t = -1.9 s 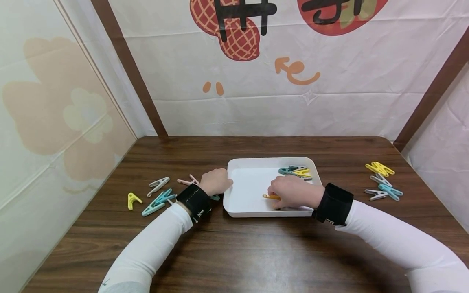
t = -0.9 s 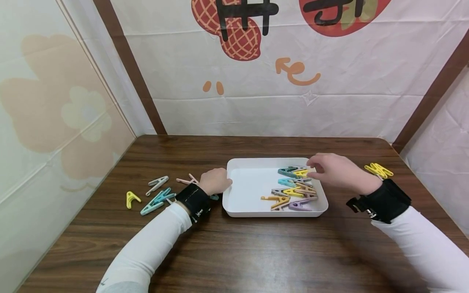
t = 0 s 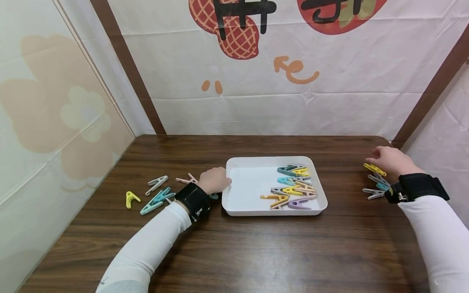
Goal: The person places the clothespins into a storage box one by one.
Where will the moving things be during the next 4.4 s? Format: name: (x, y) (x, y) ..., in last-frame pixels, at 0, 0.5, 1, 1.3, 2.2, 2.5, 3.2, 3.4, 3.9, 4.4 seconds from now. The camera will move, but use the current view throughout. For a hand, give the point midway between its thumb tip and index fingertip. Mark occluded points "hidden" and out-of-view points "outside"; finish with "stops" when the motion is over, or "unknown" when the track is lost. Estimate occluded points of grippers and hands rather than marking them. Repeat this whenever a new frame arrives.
yellow clothespin: (374, 169) (370, 165) (367, 165) (367, 164) (366, 161) (355, 151) (310, 154) (298, 162) (267, 178) (270, 180)
right hand: (360, 158) (358, 165) (358, 168) (358, 167) (353, 164) (341, 153) (295, 159) (281, 167) (256, 184) (259, 184)

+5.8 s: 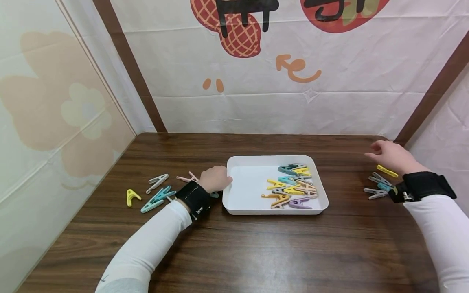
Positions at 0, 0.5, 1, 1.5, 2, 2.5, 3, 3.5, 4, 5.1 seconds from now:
yellow clothespin: (387, 171) (385, 168) (383, 166) (382, 164) (347, 147) (293, 159) (274, 175) (276, 178) stops

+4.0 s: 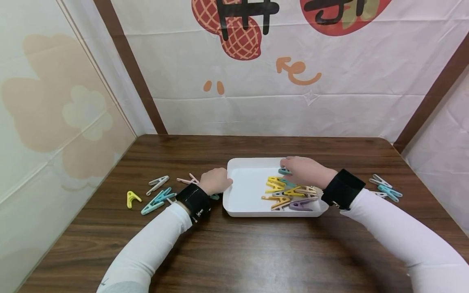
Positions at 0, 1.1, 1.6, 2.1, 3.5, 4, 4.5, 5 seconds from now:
gray clothespin: (380, 181) (380, 181) (376, 178) (373, 176) (292, 158) (270, 163) (273, 168) (275, 171)
right hand: (273, 175) (354, 163) unknown

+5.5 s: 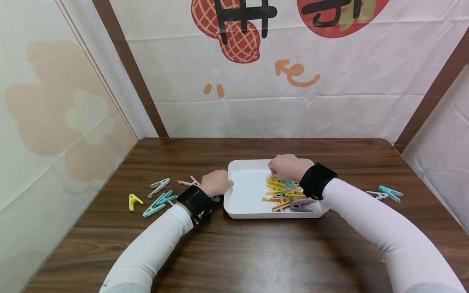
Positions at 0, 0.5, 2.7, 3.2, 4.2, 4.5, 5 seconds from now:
light blue clothespin: (391, 193) (391, 193) (391, 186) (348, 166) (271, 165) (265, 169) (267, 171)
right hand: (265, 176) (270, 171) (386, 190) (341, 170) (263, 168) (259, 169) (260, 170)

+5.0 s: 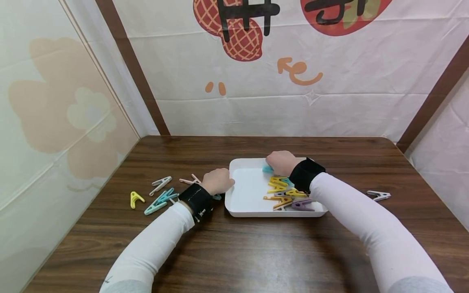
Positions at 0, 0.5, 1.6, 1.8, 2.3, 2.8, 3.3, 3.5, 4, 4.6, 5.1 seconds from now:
gray clothespin: (379, 195) (379, 195) (379, 195) (379, 195) (379, 195) (374, 195) (368, 188) (362, 176) (323, 165) (269, 175) (256, 182)
right hand: (261, 169) (267, 167) (340, 175) (351, 185) (361, 195) (362, 199) (353, 192) (344, 181) (304, 170) (256, 182) (246, 188)

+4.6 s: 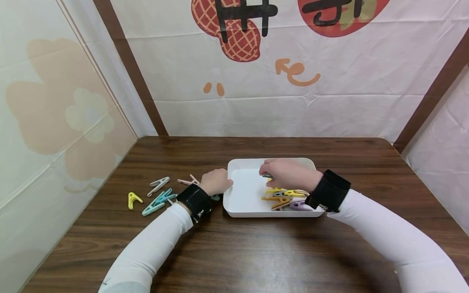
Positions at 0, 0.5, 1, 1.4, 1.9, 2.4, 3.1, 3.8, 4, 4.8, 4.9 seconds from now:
gray clothespin: (267, 175) (254, 182) (254, 187) (258, 187) (265, 190) stops
left hand: (219, 183) (219, 182) (218, 183) (219, 183) (219, 182) (219, 183) (219, 182) (219, 182) (219, 183) (202, 184) (200, 188)
right hand: (254, 182) (244, 188) (246, 192) (247, 190) (261, 174) (297, 167) (304, 175) stops

